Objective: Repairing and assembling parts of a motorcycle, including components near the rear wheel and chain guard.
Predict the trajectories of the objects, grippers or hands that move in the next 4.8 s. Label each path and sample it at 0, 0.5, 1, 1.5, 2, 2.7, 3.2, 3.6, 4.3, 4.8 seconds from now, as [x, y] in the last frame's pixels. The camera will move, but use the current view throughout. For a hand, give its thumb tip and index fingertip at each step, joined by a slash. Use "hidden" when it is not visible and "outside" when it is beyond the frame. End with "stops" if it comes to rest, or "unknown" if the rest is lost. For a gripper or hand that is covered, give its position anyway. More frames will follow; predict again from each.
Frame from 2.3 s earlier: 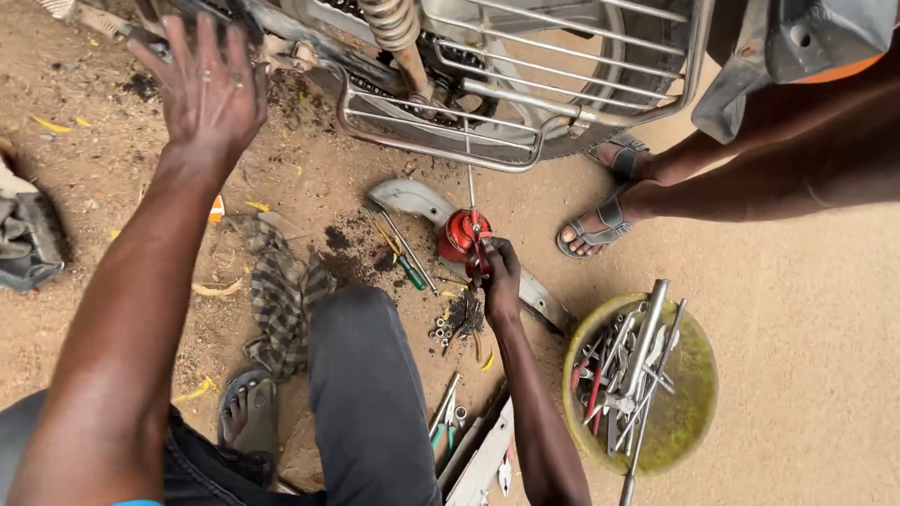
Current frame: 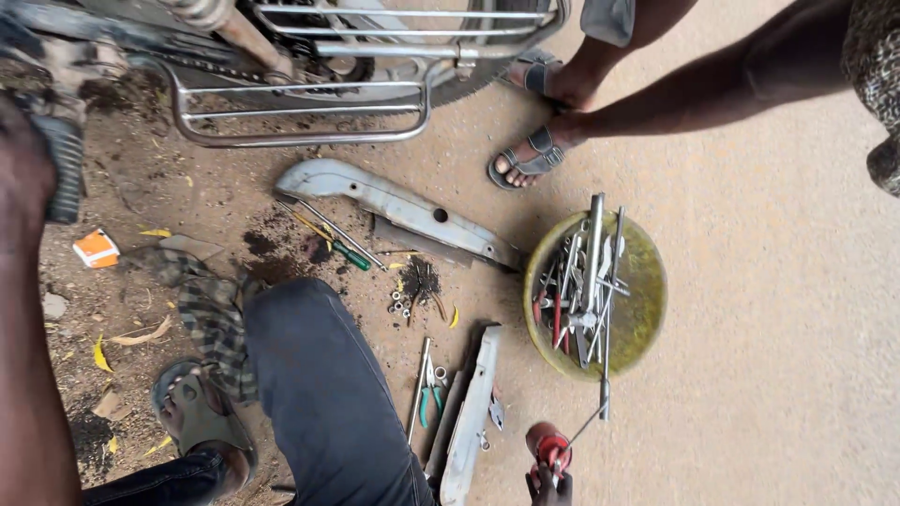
motorcycle rear wheel: [323, 31] [323, 31] [323, 31] [301, 17] [327, 18] outside [317, 23] [307, 25] [338, 35] [330, 41]

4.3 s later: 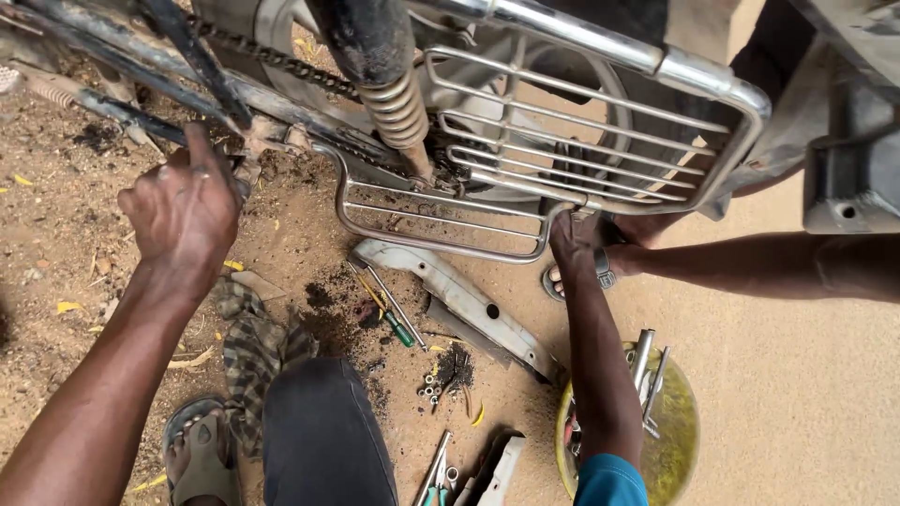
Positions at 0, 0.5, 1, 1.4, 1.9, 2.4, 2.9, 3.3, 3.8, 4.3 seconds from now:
left hand: [213, 164]/[186, 132] [212, 163]/[201, 166] [221, 168]/[205, 133] [222, 166]/[208, 124] [226, 173]/[206, 127] [228, 168]/[215, 144] [233, 154]/[228, 164] [236, 171]/[213, 130] [237, 159]/[211, 122] [241, 175]/[220, 124]
right hand: [556, 234]/[555, 212] [451, 228]/[448, 202] [398, 298]/[381, 284] [408, 314]/[392, 300] [423, 304]/[409, 291] [542, 204]/[542, 183] [401, 272]/[406, 229] [367, 302]/[352, 290] [405, 306]/[399, 295] [437, 285]/[429, 272]

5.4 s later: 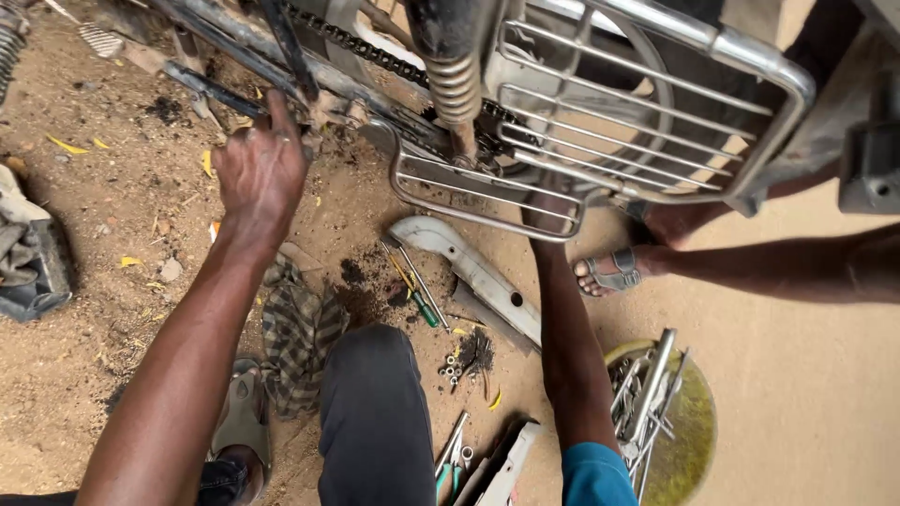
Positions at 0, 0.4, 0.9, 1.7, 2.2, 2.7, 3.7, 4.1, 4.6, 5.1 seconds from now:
motorcycle rear wheel: [492, 112] [493, 118] [494, 112] [499, 106] [499, 109] [502, 117] [513, 79] [529, 56] [523, 60] [512, 63]
left hand: [286, 127]/[272, 101] [290, 124]/[274, 104] [280, 124]/[273, 99] [279, 126]/[273, 91] [272, 122]/[269, 109] [294, 121]/[277, 94] [295, 108]/[278, 54] [266, 75]/[258, 22] [276, 89]/[267, 22] [262, 81]/[246, 28]
right hand: [534, 193]/[542, 166] [415, 256]/[409, 233] [427, 270]/[421, 252] [429, 278]/[422, 261] [443, 265]/[439, 247] [565, 173]/[584, 150] [332, 269]/[322, 255] [346, 269]/[336, 262] [353, 271]/[342, 270] [348, 270]/[338, 262]

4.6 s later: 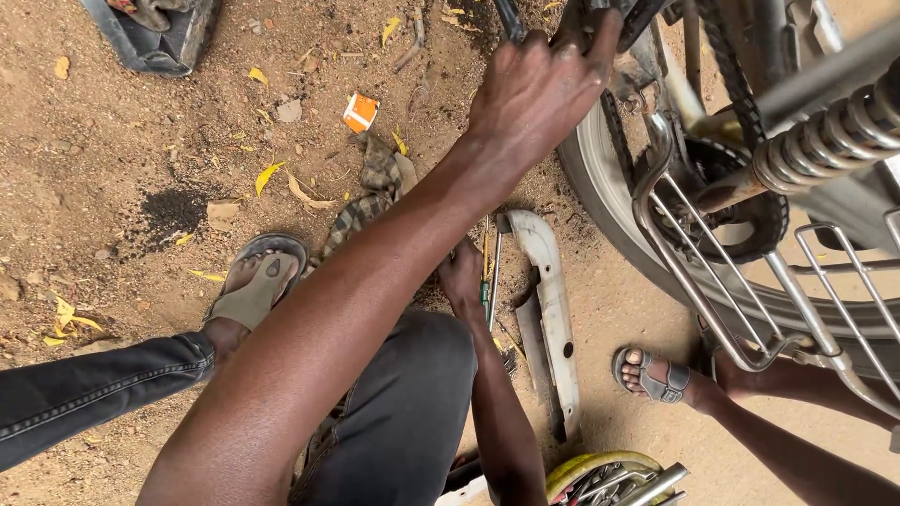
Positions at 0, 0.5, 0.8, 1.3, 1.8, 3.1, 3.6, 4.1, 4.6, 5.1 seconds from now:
motorcycle rear wheel: [752, 162] [745, 159] [733, 163] [718, 193] [699, 196] [735, 175] [699, 206] [672, 202] [674, 213] [723, 205]
left hand: [551, 62]/[605, 1] [543, 47]/outside [541, 50]/[575, 1] [521, 88]/[534, 34] [532, 83]/[546, 55] [511, 78]/[537, 15] [528, 94]/[531, 51] [512, 96]/[515, 63] [509, 83]/[505, 73] [549, 106]/[587, 55]
right hand: [453, 249]/[443, 242] [454, 247]/[447, 234] [469, 262]/[460, 244] [604, 289]/[622, 273] [691, 274]/[725, 261] [474, 268]/[465, 246] [589, 290]/[599, 285] [591, 284]/[608, 266] [528, 366]/[572, 347] [536, 376]/[575, 343]

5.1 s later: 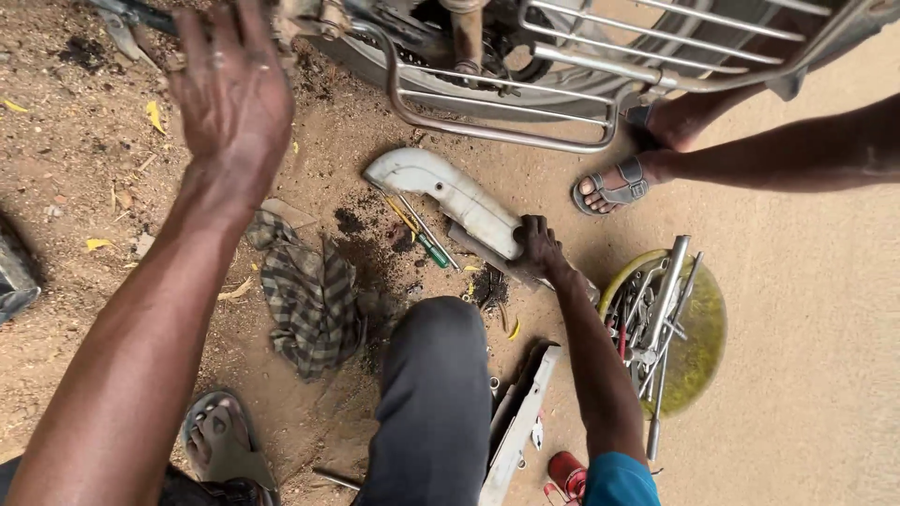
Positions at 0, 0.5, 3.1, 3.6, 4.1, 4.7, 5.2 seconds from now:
curved grey chain guard half with round hole: [475, 214] [409, 214] [457, 191] stops
straight grey chain guard half: [519, 422] [519, 422] [519, 422] [540, 366] [620, 328] [615, 207] [578, 93]
left hand: [254, 52]/outside [273, 64]/outside unknown
right hand: [506, 267]/[521, 215] [467, 260]/[479, 203] [469, 259]/[495, 239] [480, 443]/[519, 436] [575, 445]/[640, 440] [624, 320]/[678, 295] [600, 192]/[645, 144]

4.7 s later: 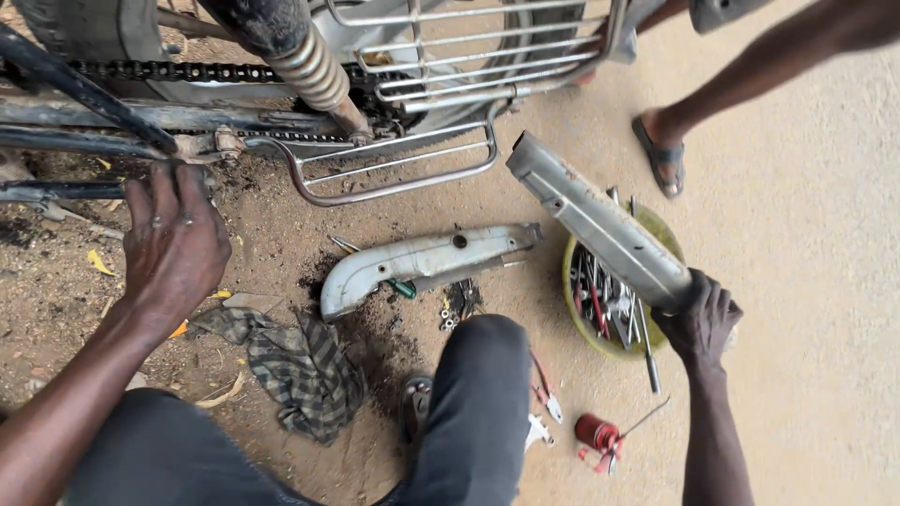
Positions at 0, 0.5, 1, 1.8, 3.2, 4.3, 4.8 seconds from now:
straight grey chain guard half: [600, 225] [522, 143] [481, 124] [496, 114] [471, 98] [418, 92] [423, 83]
left hand: [211, 219]/[187, 171] [196, 289]/[169, 251] [205, 291]/[169, 252] [248, 297]/[206, 258] unknown
right hand: [654, 308]/[693, 270] [582, 200]/[605, 147] [550, 172]/[579, 121] [554, 179]/[589, 128] [546, 175]/[600, 122] [588, 147]/[597, 127] [584, 147]/[600, 125]

